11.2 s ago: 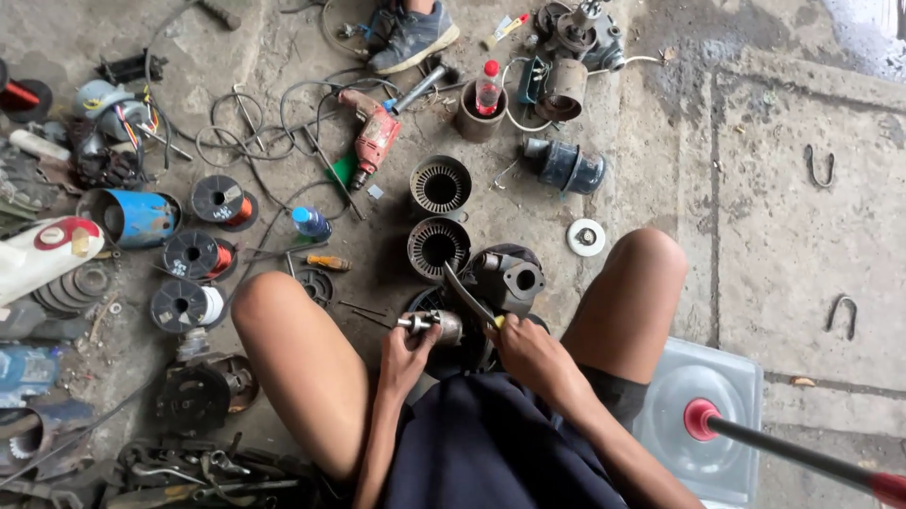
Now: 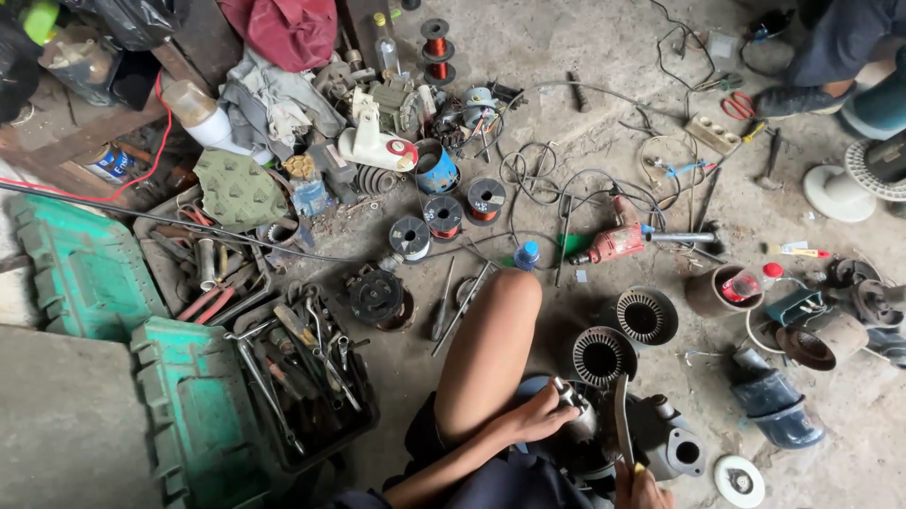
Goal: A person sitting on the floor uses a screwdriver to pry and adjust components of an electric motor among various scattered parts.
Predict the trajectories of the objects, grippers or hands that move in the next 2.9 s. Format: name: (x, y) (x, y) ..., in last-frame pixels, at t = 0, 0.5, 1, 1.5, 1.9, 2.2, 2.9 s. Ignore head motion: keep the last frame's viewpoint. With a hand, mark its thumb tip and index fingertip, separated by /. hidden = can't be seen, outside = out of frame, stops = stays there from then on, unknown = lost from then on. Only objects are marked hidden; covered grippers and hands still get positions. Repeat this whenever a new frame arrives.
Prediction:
wire brush with yellow handle: (624, 438) (626, 455) (619, 442) (614, 463) (623, 454) (623, 453) (621, 432)
right hand: (622, 466)/(633, 478) (632, 492)/outside (613, 472)/(625, 494) (617, 466)/(632, 488) (620, 467)/(630, 489) (624, 493)/(637, 507) (617, 467)/(626, 492)

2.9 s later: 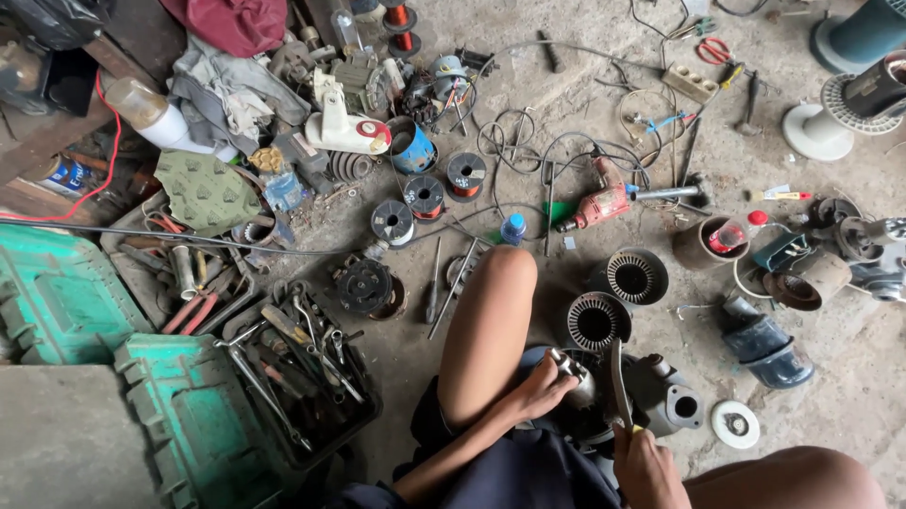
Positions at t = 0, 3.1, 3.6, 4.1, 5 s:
wire brush with yellow handle: (621, 397) hidden hidden (627, 433) (647, 441)
metal motor rotor with shaft: (575, 378) (568, 381) (575, 392) (581, 394) (597, 427)
left hand: (573, 380)/(568, 368) (566, 383)/(558, 373) (568, 384)/(563, 374) (573, 398)/(567, 379) (595, 432)/(589, 414)

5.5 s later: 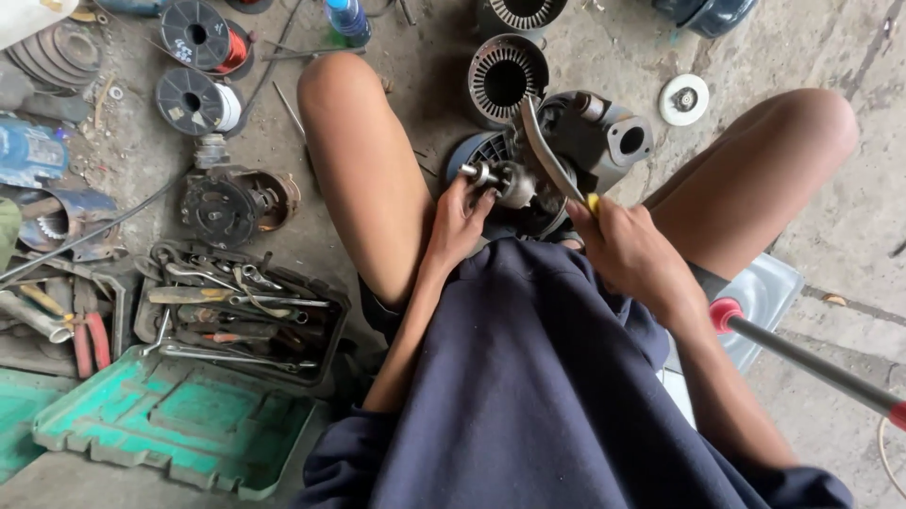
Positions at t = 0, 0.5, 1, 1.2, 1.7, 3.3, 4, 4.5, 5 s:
wire brush with yellow handle: (553, 165) (559, 187) (574, 184) (587, 172) (562, 187) hidden hidden (535, 157) (530, 142)
metal motor rotor with shaft: (504, 181) (501, 180) (498, 189) (498, 182) (482, 179) (455, 152) (462, 146) (474, 150) (475, 142)
left hand: (496, 192)/(487, 166) (493, 188)/(486, 168) (486, 191)/(489, 165) (483, 190)/(477, 166) (499, 210)/(469, 170) (481, 179)/(456, 134) (488, 168)/(459, 148) (497, 165)/(472, 142) (498, 163)/(474, 146)
right hand: (573, 217)/(601, 251) (571, 219)/(590, 251) (592, 234)/(603, 262) (602, 228)/(609, 256) (582, 241)/(602, 271) unknown

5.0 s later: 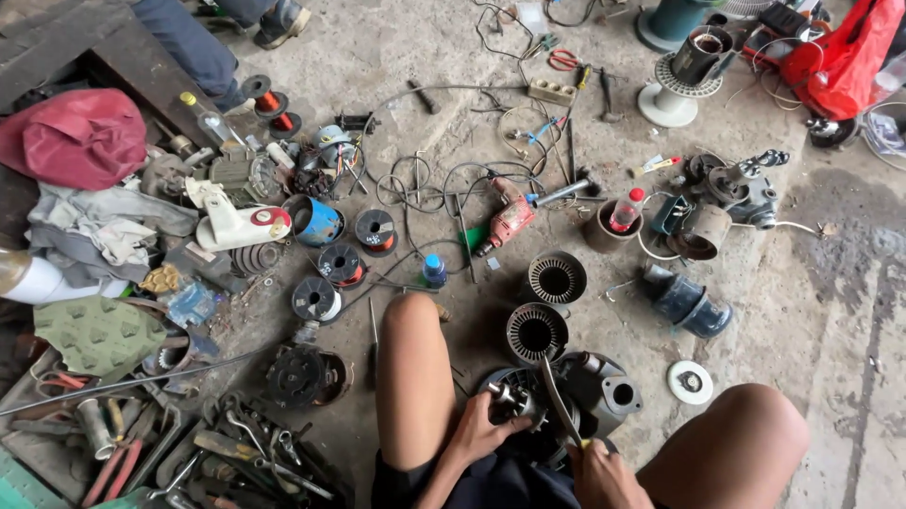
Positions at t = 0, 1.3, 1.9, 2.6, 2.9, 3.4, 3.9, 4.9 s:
wire brush with yellow handle: (562, 410) (561, 409) (572, 455) (567, 439) (556, 398) (557, 415) (558, 423) (561, 396)
metal motor rotor with shaft: (515, 403) (518, 419) (519, 421) (519, 423) (520, 422) (517, 416) stops
left hand: (531, 424)/(514, 405) (531, 441)/(511, 413) (528, 428)/(516, 422) (524, 426)/(512, 428) (526, 427)/(509, 432) (520, 423)/(509, 432) (520, 422)/(510, 428) (523, 420)/(514, 421)
right hand: (575, 449)/(596, 465) (570, 450)/(589, 475) (599, 505)/outside (587, 481)/(608, 507) (561, 443)/(575, 463) (567, 467)/(580, 478) (566, 467)/(583, 485) (567, 437)/(580, 458)

